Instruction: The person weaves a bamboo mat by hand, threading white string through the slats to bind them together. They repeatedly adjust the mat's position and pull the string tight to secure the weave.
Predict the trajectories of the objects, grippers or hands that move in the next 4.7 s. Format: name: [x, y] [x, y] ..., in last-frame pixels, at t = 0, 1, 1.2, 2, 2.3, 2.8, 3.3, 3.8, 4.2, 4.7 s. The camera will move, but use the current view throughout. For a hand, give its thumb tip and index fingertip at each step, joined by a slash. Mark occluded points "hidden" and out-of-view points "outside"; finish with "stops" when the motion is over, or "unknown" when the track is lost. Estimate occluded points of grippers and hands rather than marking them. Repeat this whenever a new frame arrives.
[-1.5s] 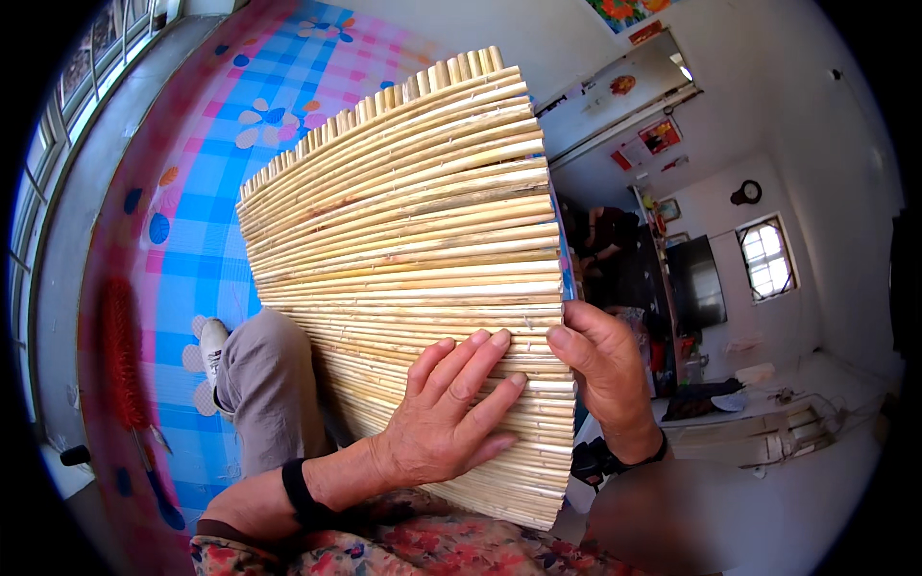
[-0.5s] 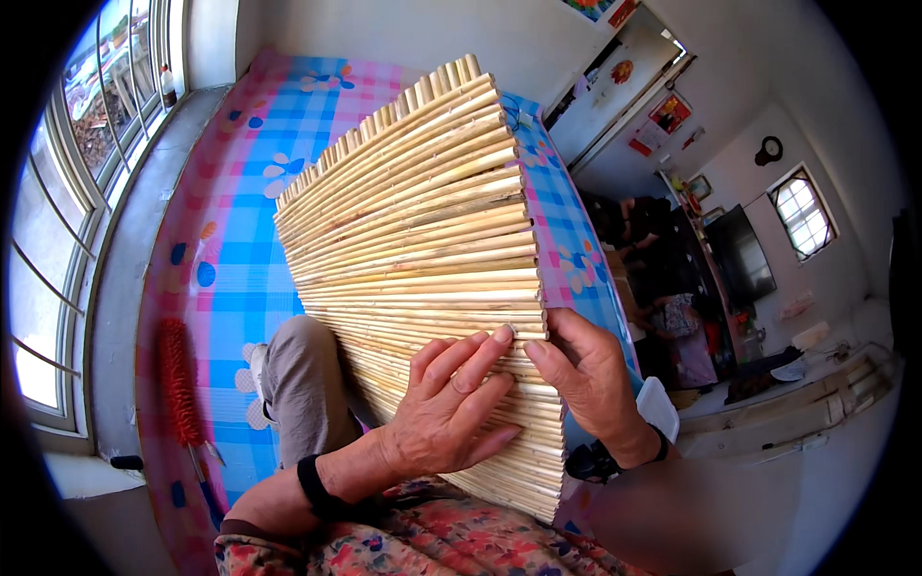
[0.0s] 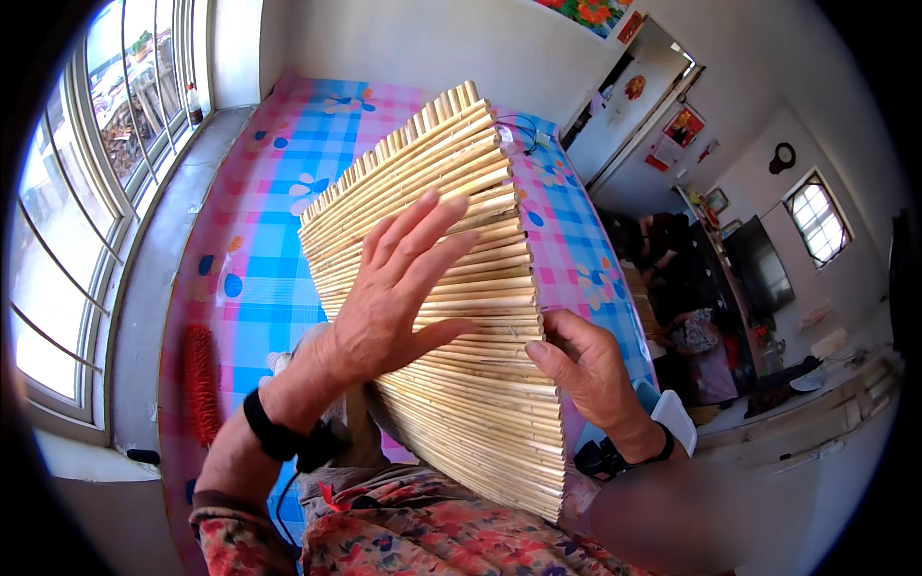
bamboo slat mat: [447, 295] [436, 323] [444, 322] [446, 323] [448, 329] [448, 323] [487, 300] [477, 300] [446, 319] [430, 246]
white string with needle: hidden [517, 309] [510, 308] hidden hidden hidden hidden hidden hidden [502, 246]
left hand: [456, 319]/[473, 237] [462, 318]/[512, 280] [471, 319]/[521, 281] [465, 332]/[488, 293] [465, 327]/[492, 287] [462, 311]/[480, 264] [471, 259]/[446, 211] [457, 214]/[392, 200] [415, 227]/[353, 223] [360, 207]/[306, 218]
right hand: [526, 350]/[513, 326] [535, 307]/[524, 299] [530, 311]/[519, 300] [523, 317]/[513, 310] [523, 314]/[505, 301] [548, 347]/[541, 261] [590, 282]/[605, 235] [497, 232]/[497, 216] [449, 250]/[449, 237] [624, 238]/[600, 245]

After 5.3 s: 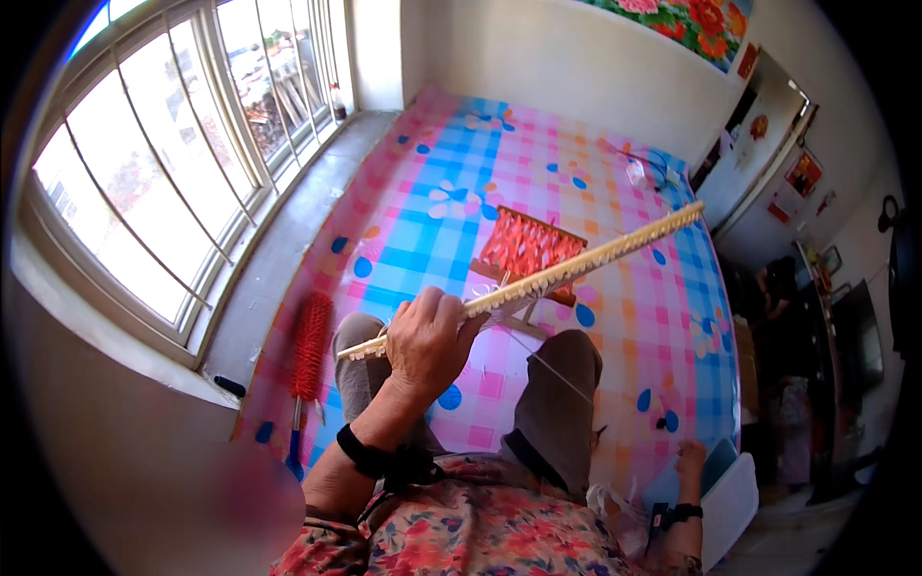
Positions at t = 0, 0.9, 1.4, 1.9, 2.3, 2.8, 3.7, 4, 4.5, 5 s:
bamboo slat mat: [519, 291] [555, 338] [560, 320] [565, 320] [557, 287] [494, 295] [456, 285] stops
white string with needle: [547, 364] [551, 416] [607, 385] [606, 389] [569, 332] [533, 356] [510, 396] [502, 406] stops
left hand: [479, 318]/[458, 315] [510, 380]/[506, 363] [525, 338]/[522, 324] [520, 330]/[514, 321] [482, 301]/[473, 286] [418, 332]/[418, 323] [375, 302]/[385, 311] [375, 293]/[383, 309] [380, 303]/[373, 293] [377, 310]/[368, 300]
right hand: [685, 437]/[686, 435] [559, 444]/[555, 437] [543, 378]/[541, 387] [526, 363]/[534, 374] [620, 373]/[607, 376] [680, 389]/[678, 390] [721, 389]/[718, 388] [711, 393]/[709, 393] [697, 389]/[695, 389] [687, 388]/[685, 387]

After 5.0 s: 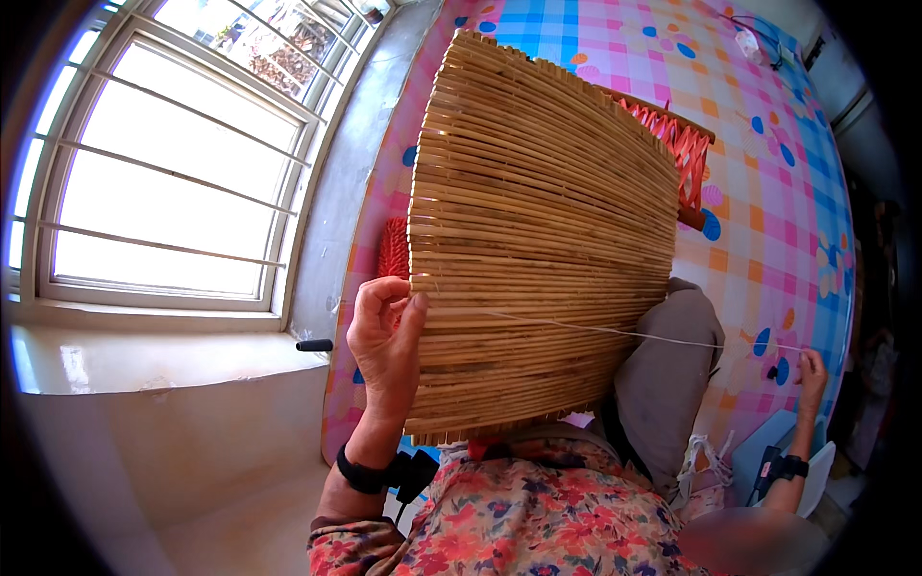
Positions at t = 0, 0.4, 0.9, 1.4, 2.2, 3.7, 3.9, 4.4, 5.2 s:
bamboo slat mat: [533, 245] [533, 243] [534, 242] [534, 245] [556, 260] [526, 249] [528, 241] stops
white string with needle: [608, 330] [607, 329] [609, 328] [622, 326] [663, 327] [647, 351] [647, 343] [644, 334] [644, 334]
left hand: [422, 299]/[409, 289] [424, 298]/[412, 286] [422, 285]/[424, 282] [421, 277]/[428, 277] [492, 350]/[492, 313] [414, 345]/[405, 321] [429, 323]/[427, 300] [423, 304]/[438, 297] [428, 304]/[438, 303]
right hand: [804, 356]/[802, 353] [798, 348]/[796, 346] [804, 350]/[801, 348] [831, 368]/[830, 369] [801, 397]/[802, 394] [519, 323]/[513, 316] [496, 308]/[488, 296] [486, 304]/[470, 285] [491, 309]/[474, 289]

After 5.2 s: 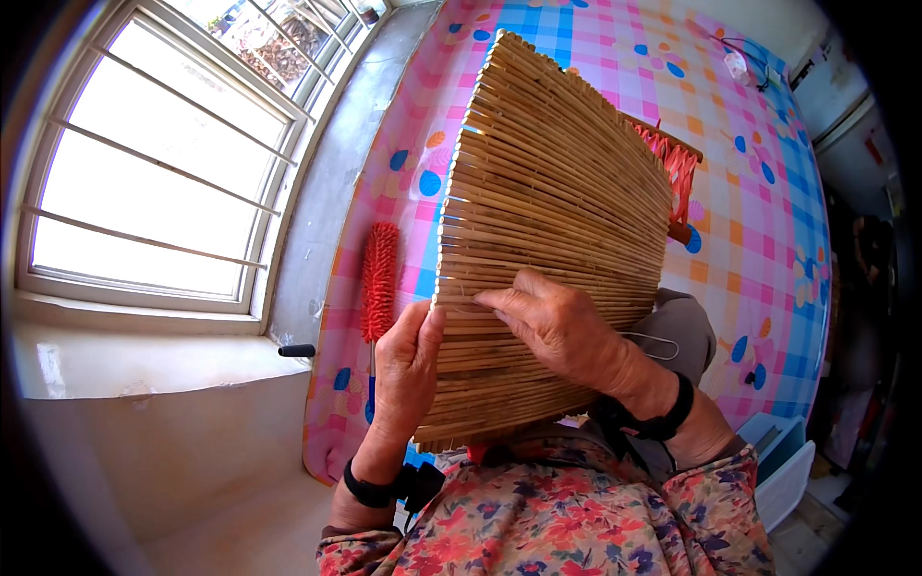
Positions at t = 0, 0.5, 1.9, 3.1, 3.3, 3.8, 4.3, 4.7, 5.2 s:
bamboo slat mat: [542, 245] [553, 245] [706, 325] [680, 353] [679, 356] [676, 359] [672, 357] [671, 360] [679, 372]
white string with needle: [651, 341] [667, 347] hidden [602, 439] [601, 432] [596, 422] [596, 416] [581, 416] [626, 437]
left hand: [438, 312]/[445, 310] [447, 313]/[454, 308] [596, 435]/[599, 422] [601, 472]/[606, 441] [603, 474]/[603, 444] [601, 473]/[600, 447] [601, 477]/[604, 439] [598, 473]/[604, 439] [617, 502]/[633, 459]
right hand: [503, 318]/[486, 298] [525, 316]/[496, 300] [642, 448]/[637, 431] [671, 483]/[667, 461] [671, 483]/[667, 463] [671, 481]/[665, 463] [670, 483]/[663, 459] [653, 468]/[654, 461] [673, 480]/[675, 471]

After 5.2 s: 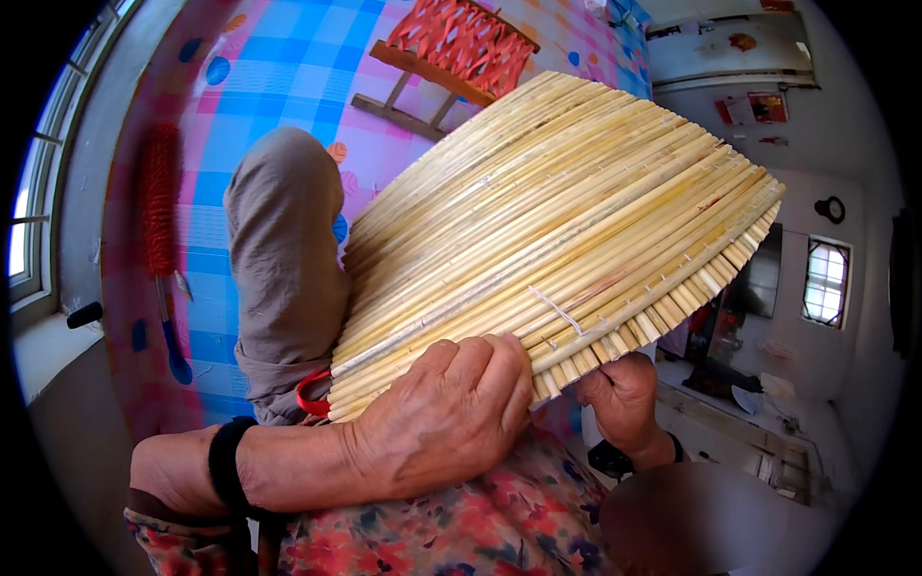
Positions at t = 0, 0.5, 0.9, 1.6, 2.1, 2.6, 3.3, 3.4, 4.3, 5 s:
bamboo slat mat: [547, 238] [555, 247] [579, 243] [589, 233] [609, 241] [560, 232] [567, 190] [548, 189] [337, 233] [309, 207]
white string with needle: [556, 310] [570, 319] [605, 333] [643, 363] [775, 277] [775, 277] [775, 277] [775, 277] [368, 230] [340, 170]
left hand: [505, 410]/[513, 351] [504, 399]/[516, 350] [504, 385]/[511, 340] [491, 369]/[497, 344] [497, 331]/[509, 311] [476, 178]/[474, 164] [518, 120]/[502, 80] [478, 137]/[471, 98] [299, 257]/[317, 224] [304, 257]/[319, 218]
right hand: [570, 369]/[560, 359] [576, 376]/[561, 383] [559, 362]/[546, 365] [555, 345]/[533, 344] [585, 312]/[570, 289] [639, 250]/[676, 223] [617, 210]/[650, 198] [589, 222]/[615, 210] [340, 213]/[348, 235] [338, 181]/[348, 213]

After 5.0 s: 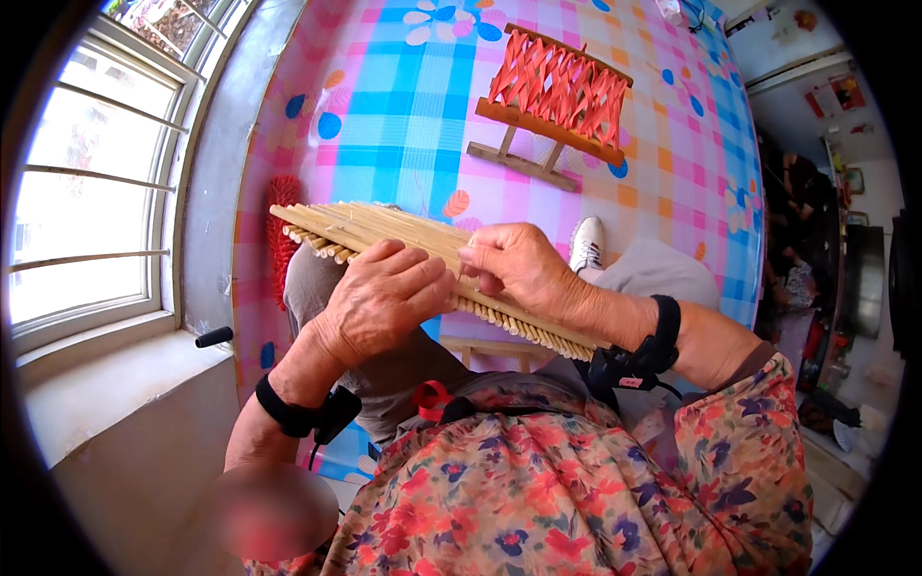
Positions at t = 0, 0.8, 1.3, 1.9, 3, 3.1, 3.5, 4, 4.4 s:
bamboo slat mat: [439, 274] [454, 264] [439, 266] [409, 253] [409, 253] [409, 253] [409, 253] [409, 253] [421, 244]
white string with needle: [464, 266] [574, 204] [404, 278] [372, 277] [350, 251] [347, 248] [355, 198] [399, 188] [461, 147]
left hand: [437, 311]/[448, 281] [444, 276]/[453, 246] [424, 248]/[426, 213] [414, 254]/[409, 240] [398, 250]/[402, 246] [396, 251]/[401, 248] [385, 277]/[393, 278] [341, 240]/[338, 198] [403, 225]/[420, 200]
right hand: [463, 248]/[474, 275] [683, 91]/[672, 93] [472, 237]/[463, 231] [484, 200]/[482, 202] [462, 164]/[461, 174] [459, 161]/[458, 174] [502, 68]/[501, 80] [555, 90]/[538, 93] [574, 31]/[563, 34]

